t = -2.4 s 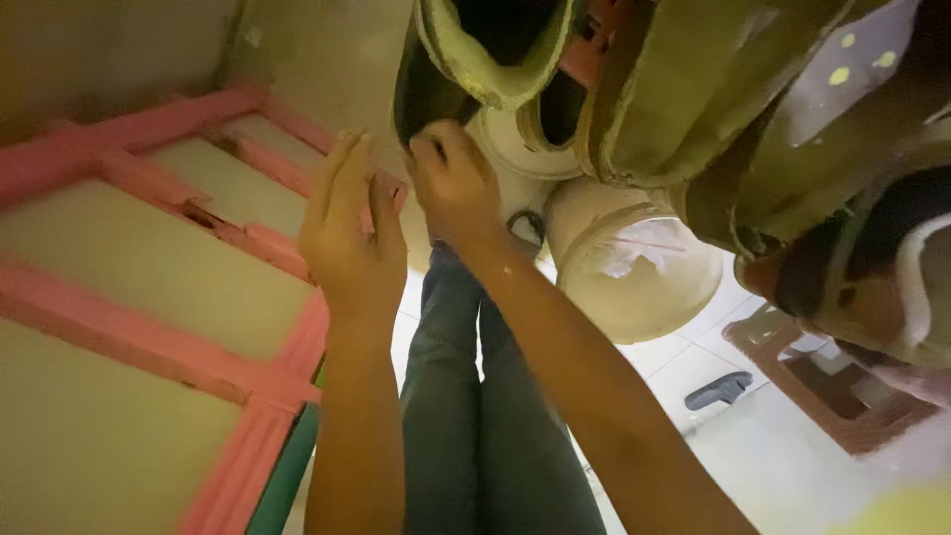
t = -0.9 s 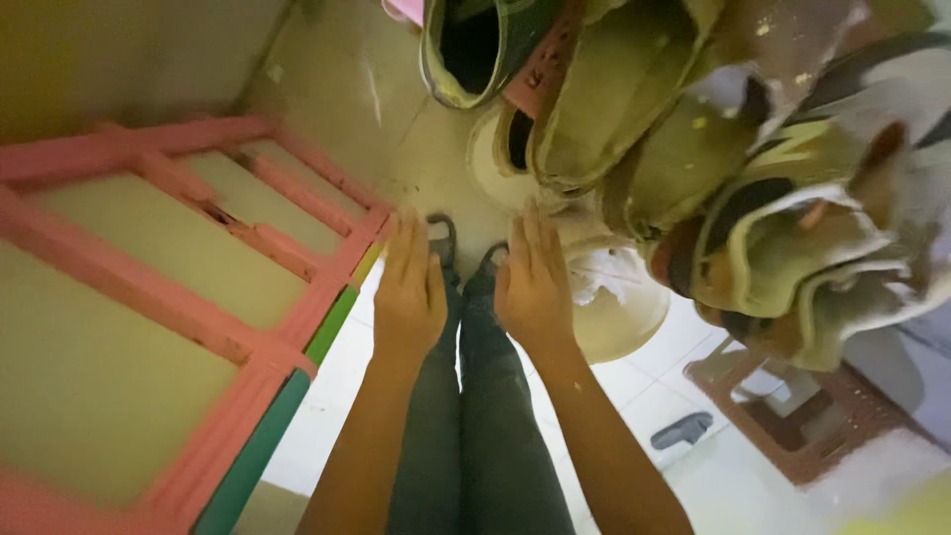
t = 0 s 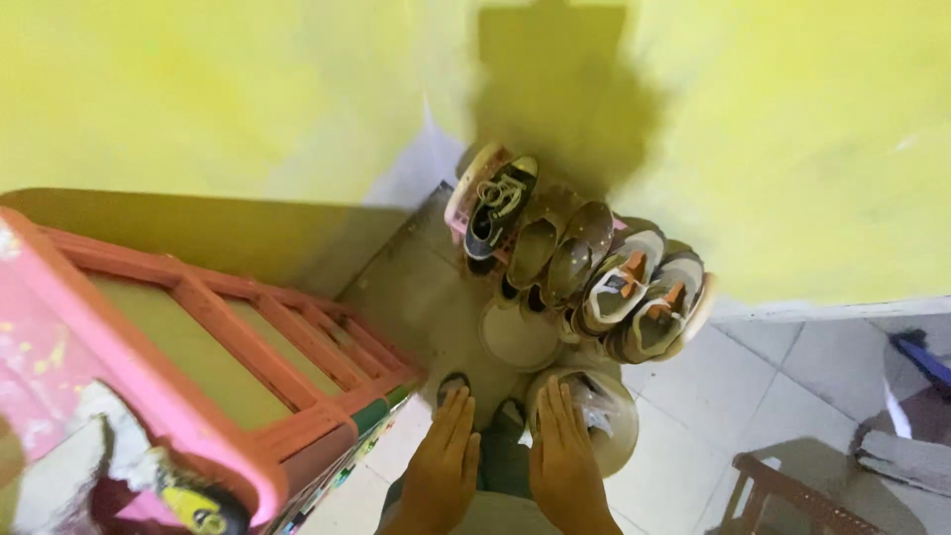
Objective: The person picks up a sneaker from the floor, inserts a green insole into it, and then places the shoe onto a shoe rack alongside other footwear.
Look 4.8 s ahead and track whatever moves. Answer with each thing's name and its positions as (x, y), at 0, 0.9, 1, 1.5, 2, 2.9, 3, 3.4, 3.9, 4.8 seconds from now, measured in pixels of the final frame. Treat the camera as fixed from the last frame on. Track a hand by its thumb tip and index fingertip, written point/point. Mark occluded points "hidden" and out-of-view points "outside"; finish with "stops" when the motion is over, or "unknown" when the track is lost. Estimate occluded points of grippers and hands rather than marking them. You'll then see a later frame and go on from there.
left hand: (475, 435)/(468, 401) (457, 506)/(442, 468) (452, 514)/(437, 476) outside outside outside outside outside outside outside
right hand: (538, 440)/(545, 393) (525, 488)/(523, 436) (515, 491)/(510, 439) outside outside outside outside outside outside outside

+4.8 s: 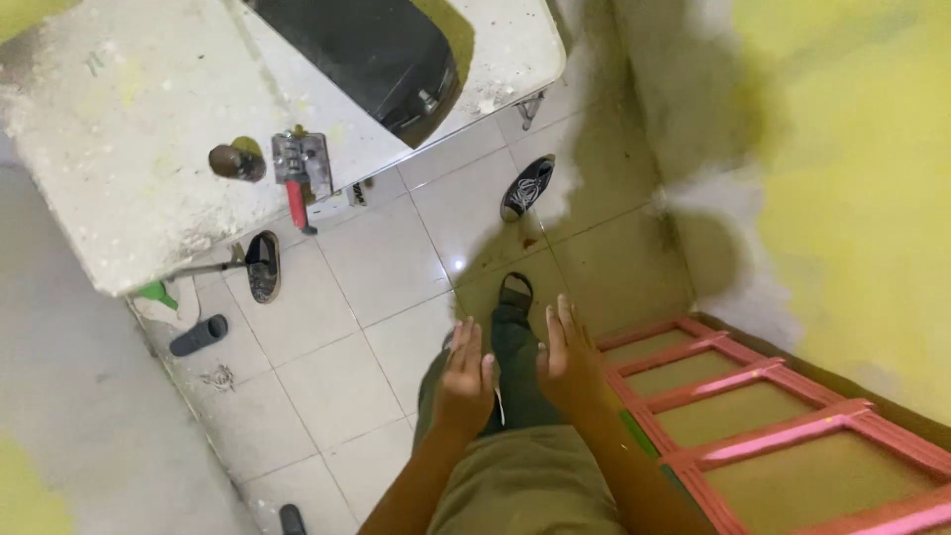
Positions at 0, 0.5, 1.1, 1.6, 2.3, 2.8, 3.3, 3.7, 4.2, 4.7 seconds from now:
black sneaker with white laces: (528, 187) (528, 187) (528, 187) (531, 187) (538, 221) (506, 278) (490, 323) (465, 335) (374, 373) (273, 400)
left hand: (487, 355)/(474, 325) (508, 268)/(504, 246) (513, 224)/(517, 204) (515, 234)/(515, 219) (502, 249)/(499, 235) (483, 313)/(483, 292) (450, 359)/(446, 331) (412, 406)/(401, 379) (319, 452)/(314, 430) (252, 472)/(248, 450)
right hand: (544, 346)/(552, 310) (530, 270)/(539, 246) (538, 221)/(549, 198) (548, 193)/(550, 191) (533, 244)/(532, 237) (509, 307)/(505, 300) (496, 355)/(489, 349) (484, 384)/(477, 389) (403, 400)/(394, 400) (289, 410)/(285, 412)

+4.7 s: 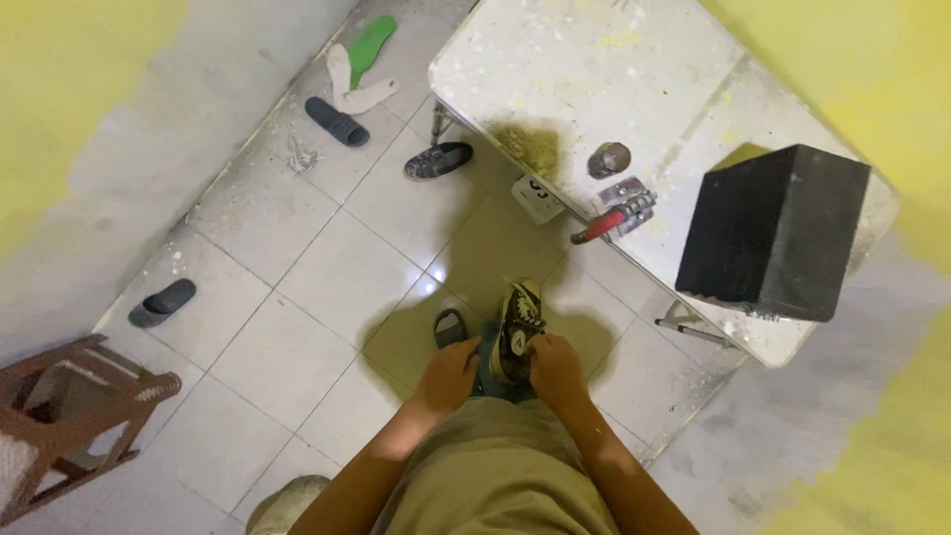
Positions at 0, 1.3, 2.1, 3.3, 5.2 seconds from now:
black sneaker with white laces: (519, 327) (465, 157) (464, 165) (447, 190) hidden
dark camouflage slip-on shoe: (438, 160) (438, 160) (438, 160) (427, 213) hidden
left hand: (476, 356)/(479, 336) (458, 206)/(462, 186) (462, 189)/(460, 175) (440, 225)/(433, 217) unknown
right hand: (534, 353)/(530, 351) (476, 193)/(473, 188) (472, 196)/(469, 192) (458, 220)/(457, 217) (418, 180)/(419, 175)

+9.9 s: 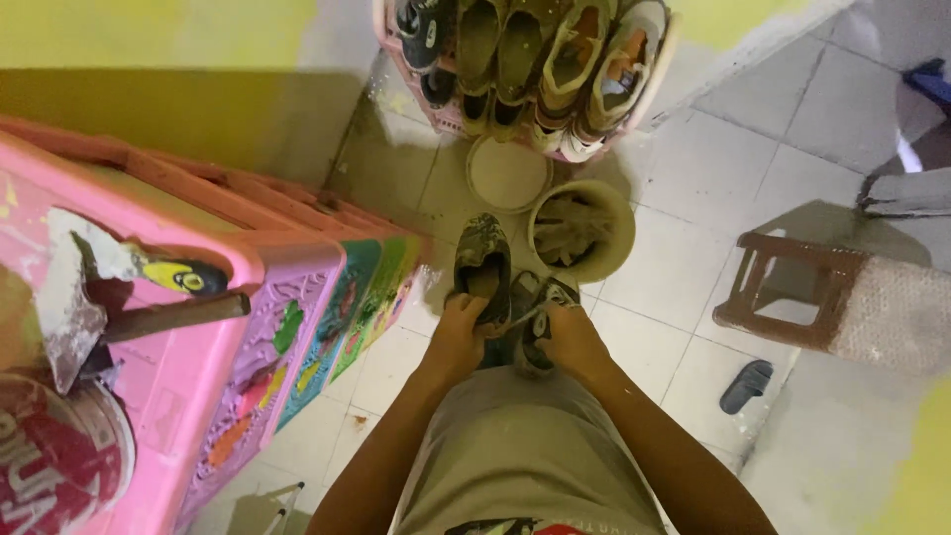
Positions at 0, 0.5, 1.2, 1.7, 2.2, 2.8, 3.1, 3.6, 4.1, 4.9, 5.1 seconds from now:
black sneaker with white laces: (547, 320) (533, 241) (529, 194) (539, 177) (549, 166) (558, 165) hidden hidden hidden hidden hidden
dark camouflage slip-on shoe: (481, 267) (471, 220) (498, 171) (509, 164) (525, 156) (528, 144) (528, 144) (528, 145) (528, 145) hidden hidden
left hand: (481, 329)/(488, 304) (478, 284)/(482, 260) (487, 230)/(497, 214) (498, 205)/(510, 192) (517, 178)/(529, 167) (534, 176)/(539, 158) (537, 169)/(542, 151) (522, 187)/(526, 163) (504, 232)/(507, 212) (510, 263)/(513, 234) (511, 279)/(515, 248)
right hand: (537, 342)/(542, 312) (536, 283)/(536, 276) (518, 234)/(517, 226) (526, 209)/(525, 205) (541, 180)/(540, 172) (549, 172)/(545, 164) (557, 173)/(555, 160) (554, 176)/(562, 162) (519, 233)/(534, 209) (526, 273)/(540, 250) (528, 291)/(543, 264)

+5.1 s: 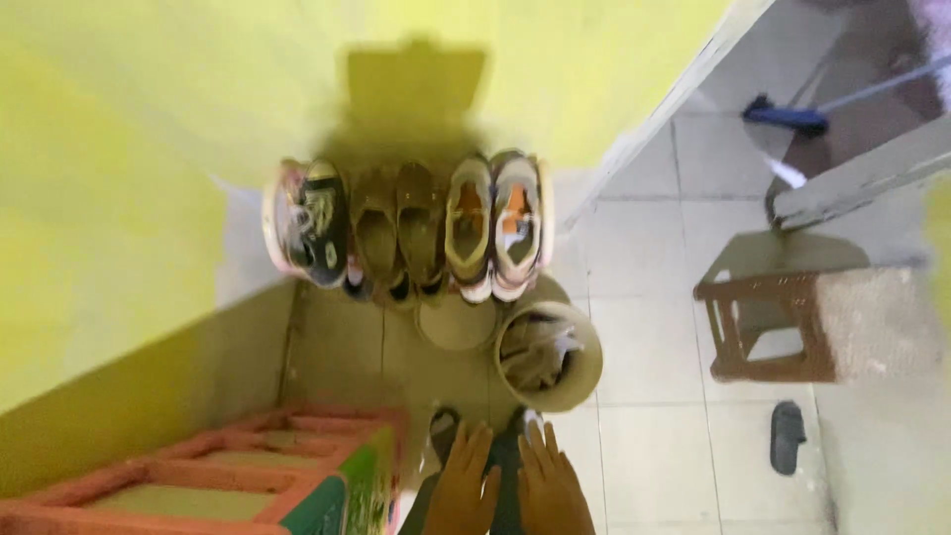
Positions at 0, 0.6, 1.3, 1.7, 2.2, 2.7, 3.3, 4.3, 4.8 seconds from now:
left hand: (496, 471)/(486, 432) (499, 465)/(492, 430) (568, 479)/(567, 436) (620, 490)/(629, 453) outside/(656, 523) outside outside outside outside
right hand: (520, 473)/(523, 434) (569, 456)/(567, 425) (620, 495)/(645, 441) outside/(694, 502) outside outside outside outside outside

